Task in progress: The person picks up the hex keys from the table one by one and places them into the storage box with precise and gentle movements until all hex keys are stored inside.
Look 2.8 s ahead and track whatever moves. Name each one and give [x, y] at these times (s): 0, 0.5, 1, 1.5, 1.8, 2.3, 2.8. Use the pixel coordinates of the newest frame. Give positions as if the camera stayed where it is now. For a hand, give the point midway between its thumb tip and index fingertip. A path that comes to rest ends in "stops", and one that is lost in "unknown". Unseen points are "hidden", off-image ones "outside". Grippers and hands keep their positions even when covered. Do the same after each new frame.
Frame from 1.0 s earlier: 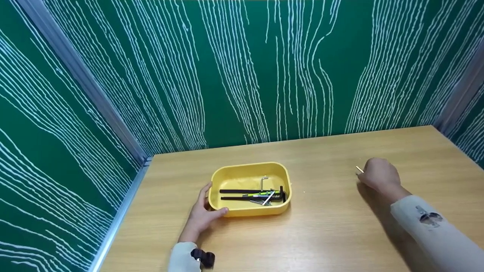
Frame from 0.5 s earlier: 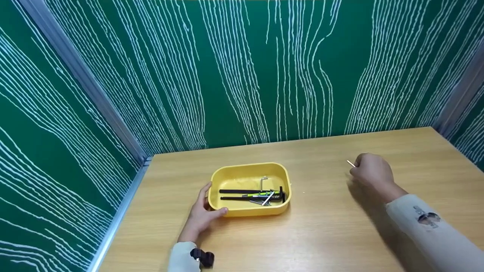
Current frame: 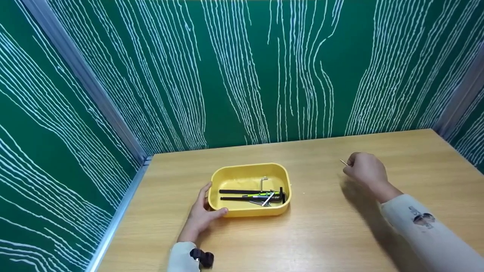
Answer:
small silver hex key: [345, 163] [337, 161] [320, 160] [299, 161] [286, 163] [267, 175] hidden
right hand: [358, 167] [351, 164] [332, 163] [313, 165] [300, 166] [281, 176] unknown

